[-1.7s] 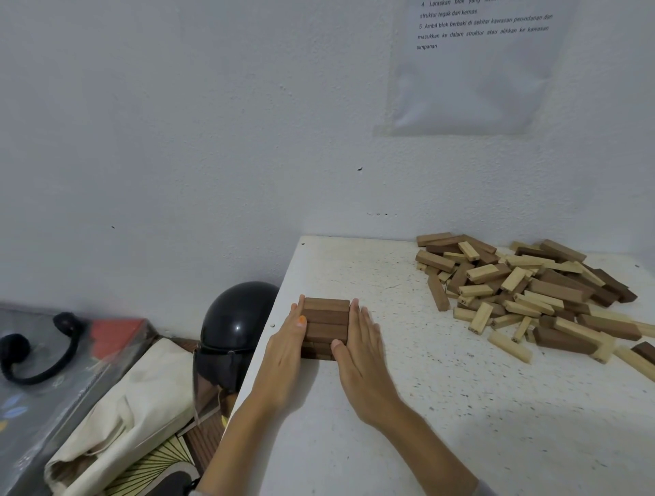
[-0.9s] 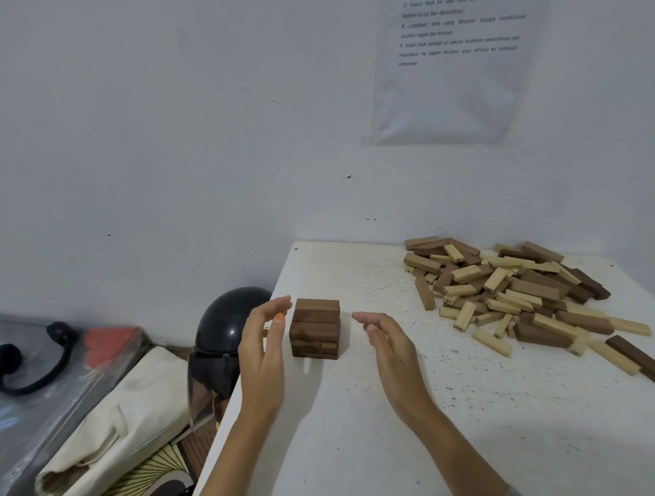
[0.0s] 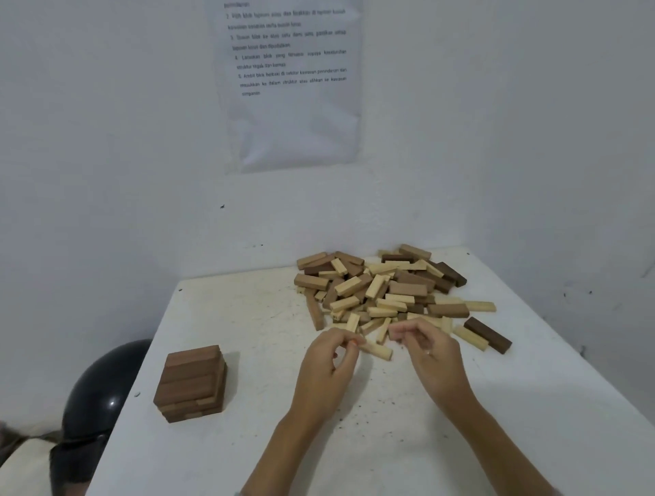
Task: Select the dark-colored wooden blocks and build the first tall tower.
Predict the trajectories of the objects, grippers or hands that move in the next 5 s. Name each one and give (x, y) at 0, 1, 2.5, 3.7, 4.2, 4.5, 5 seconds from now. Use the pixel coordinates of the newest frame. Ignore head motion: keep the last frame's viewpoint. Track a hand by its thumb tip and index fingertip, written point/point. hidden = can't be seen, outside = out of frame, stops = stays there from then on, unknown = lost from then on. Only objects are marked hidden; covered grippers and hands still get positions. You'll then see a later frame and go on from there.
medium brown wooden block: hidden hidden (349, 244) (306, 373) (303, 402) (298, 409) (305, 418)
dark brown wooden block: (397, 258) (397, 258) (385, 256) (326, 379) (320, 409) stops
dark brown wooden block: hidden (415, 312) hidden (348, 365) (341, 417) (344, 415) (348, 419)
left hand: (354, 341)/(369, 344) (416, 315)/(427, 297) (355, 245)/(351, 240) (304, 360)/(306, 352) (303, 392)/(307, 385) (302, 394)/(293, 380) (322, 453)/(305, 372)
right hand: (404, 330)/(390, 330) (453, 304)/(442, 296) (377, 254)/(378, 251) (322, 351)/(323, 345) (332, 372)/(322, 371) (336, 375)/(331, 374) (341, 449)/(318, 373)

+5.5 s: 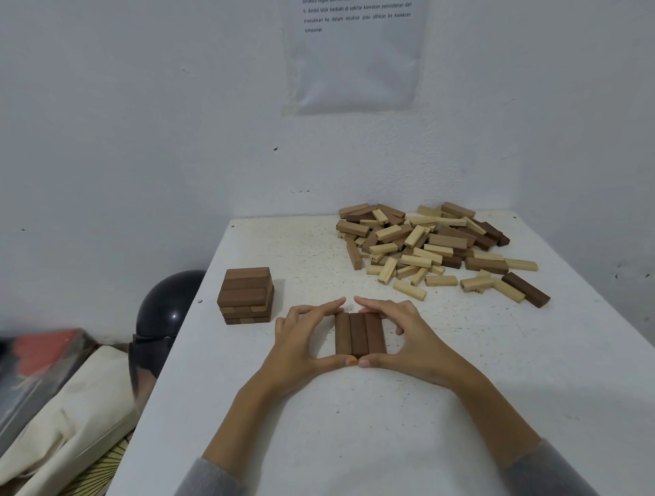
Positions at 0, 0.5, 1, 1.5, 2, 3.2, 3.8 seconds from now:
medium brown wooden block: (343, 334) (343, 334) (342, 334) (342, 334) (341, 334) (231, 276) (227, 278)
dark brown wooden block: (359, 334) (358, 335) (357, 335) (358, 335) (357, 335) (248, 276) (242, 278)
dark brown wooden block: (376, 333) (375, 334) (373, 334) (374, 334) (374, 334) (266, 275) (259, 278)
left hand: (359, 360)/(347, 297) (355, 360)/(336, 293) (358, 361)/(336, 294) (356, 360)/(338, 295) (356, 360)/(340, 297) (240, 304)/(228, 242) (235, 297)/(225, 247)
right hand: (356, 361)/(355, 293) (363, 358)/(363, 290) (361, 359)/(363, 289) (359, 360)/(362, 291) (360, 362)/(361, 294) (249, 297)/(251, 233) (241, 297)/(247, 241)

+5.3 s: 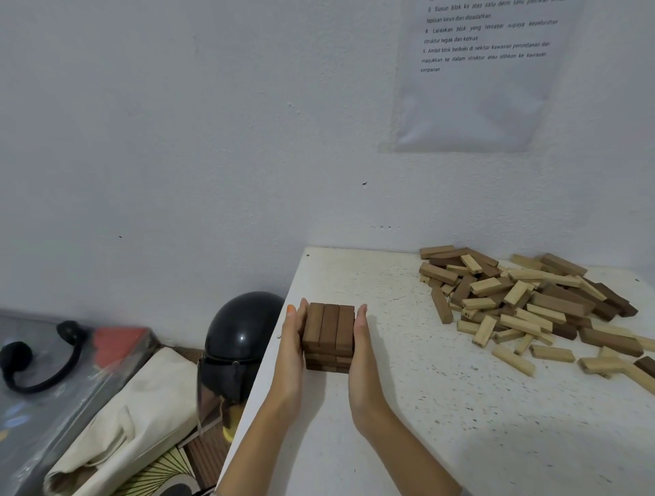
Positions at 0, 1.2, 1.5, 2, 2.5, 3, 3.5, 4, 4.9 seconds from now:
medium brown wooden block: hidden hidden hidden hidden hidden hidden (443, 261) (454, 245) (449, 251)
medium brown wooden block: hidden hidden hidden hidden hidden (499, 267) (509, 264) (530, 251) (520, 259)
left hand: (303, 308)/(330, 302) (302, 308)/(336, 303) (321, 298)/(315, 267) (450, 302)/(467, 297) (473, 289)/(475, 276) (475, 280)/(466, 269) (441, 253)/(452, 255) (454, 230)/(459, 230) (450, 235)/(450, 226)
right hand: (354, 310)/(340, 305) (355, 311)/(341, 308) (394, 301)/(391, 279) (499, 302)/(486, 291) (505, 288)/(489, 267) (499, 283)/(489, 261) (521, 264)/(524, 243) (529, 235)/(521, 224) (487, 246)/(491, 238)

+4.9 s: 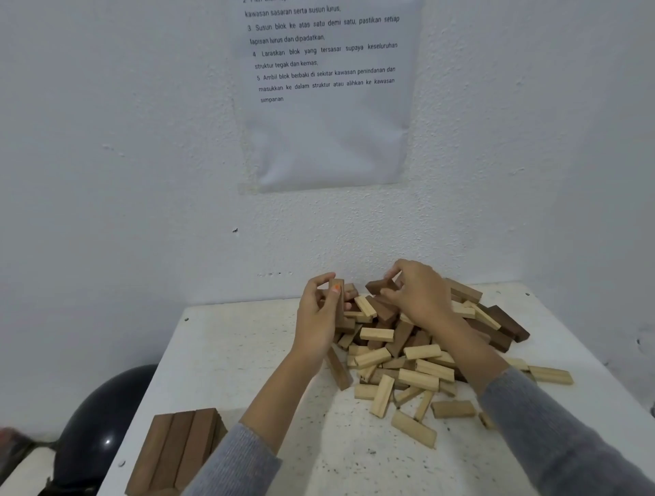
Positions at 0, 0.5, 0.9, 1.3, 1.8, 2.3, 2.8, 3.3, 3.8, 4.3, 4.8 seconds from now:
medium brown wooden block: (337, 303) (325, 357) (302, 447) outside outside outside outside outside outside outside outside
medium brown wooden block: (381, 286) (358, 345) (332, 457) outside outside outside outside outside outside outside outside
medium brown wooden block: (404, 309) (389, 328) (361, 429) (347, 482) outside outside outside outside (332, 481) (325, 485) (326, 483)
left hand: (335, 284)/(336, 272) (321, 341)/(324, 319) (299, 432)/(301, 397) outside/(288, 461) outside/(279, 462) outside/(276, 471) outside/(274, 473) outside/(281, 467) outside/(271, 475) outside/(283, 459) outside/(281, 458)
right hand: (382, 285)/(386, 275) (362, 311)/(355, 305) (330, 415)/(326, 409) (320, 470)/(310, 470) (346, 470)/(330, 436) outside/(322, 471) outside/(328, 473) outside/(316, 458) outside/(349, 439) outside/(367, 452) outside/(363, 451)

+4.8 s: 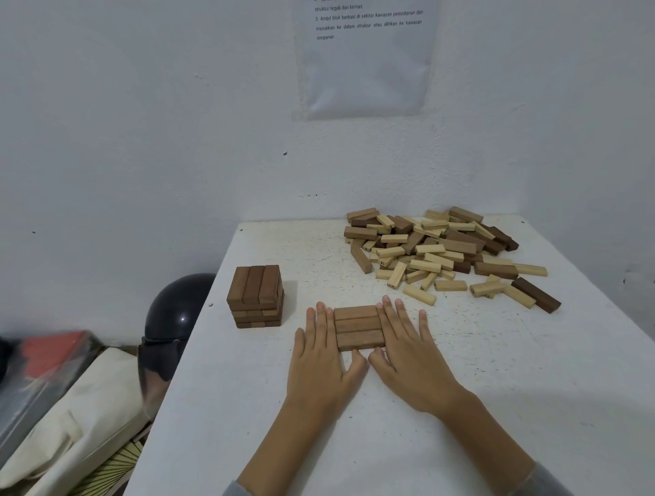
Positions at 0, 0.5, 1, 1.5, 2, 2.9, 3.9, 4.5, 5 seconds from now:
medium brown wooden block: (360, 340) (360, 339) (360, 339) (363, 343) (326, 310) (249, 288) stops
medium brown wooden block: (358, 324) (358, 324) (358, 324) (359, 326) (322, 293) (250, 276) stops
medium brown wooden block: (356, 312) (356, 312) (355, 312) (356, 311) (319, 278) (254, 266) stops
left hand: (357, 350)/(325, 298) (354, 348)/(356, 317) (352, 349)/(355, 324) (358, 357)/(343, 325) (317, 326)/(303, 284) (234, 298)/(225, 256) (218, 262)/(227, 260) (221, 263)/(247, 256) (223, 262)/(242, 252)
right hand: (377, 346)/(383, 297) (370, 345)/(364, 321) (371, 347)/(365, 326) (375, 350)/(373, 308) (341, 321)/(340, 272) (259, 298)/(272, 250) unknown

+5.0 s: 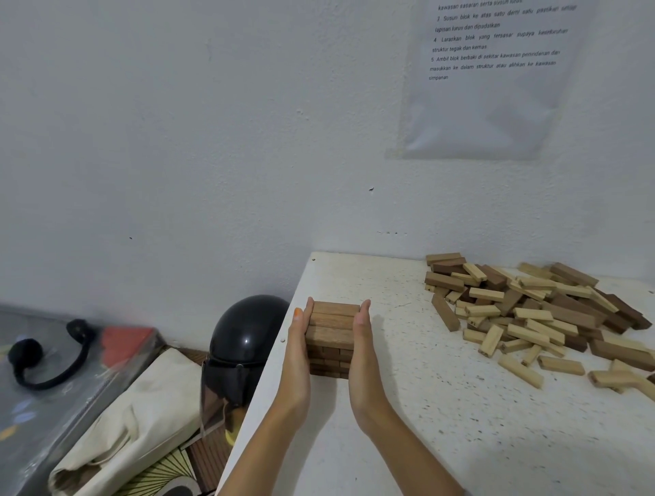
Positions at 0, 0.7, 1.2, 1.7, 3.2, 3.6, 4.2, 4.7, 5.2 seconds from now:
medium brown wooden block: hidden hidden hidden hidden (512, 310) (521, 284) (537, 268) (533, 267) (517, 267)
dark reddish-brown wooden block: (575, 343) (575, 343) (575, 343) (575, 343) (587, 337) (620, 310) (610, 280) (618, 273) (609, 271)
medium brown wooden block: (574, 274) (574, 274) (574, 274) (574, 274) (574, 274) (574, 274) (575, 274) (582, 267) (554, 261)
left hand: (312, 308)/(327, 295) (303, 294)/(317, 275) (444, 344)/(463, 337) (511, 353)/(519, 353) (523, 308)/(518, 279) (528, 274)/(541, 269) (542, 253)/(552, 242) (538, 253)/(549, 242) (524, 255)/(525, 242)
right hand: (352, 313)/(350, 299) (392, 310)/(386, 281) (485, 342)/(473, 329) (572, 370)/(562, 363) (597, 328)/(626, 309) (645, 296)/(633, 280) (581, 273)/(586, 265) (582, 268)/(588, 260) (573, 260)/(575, 246)

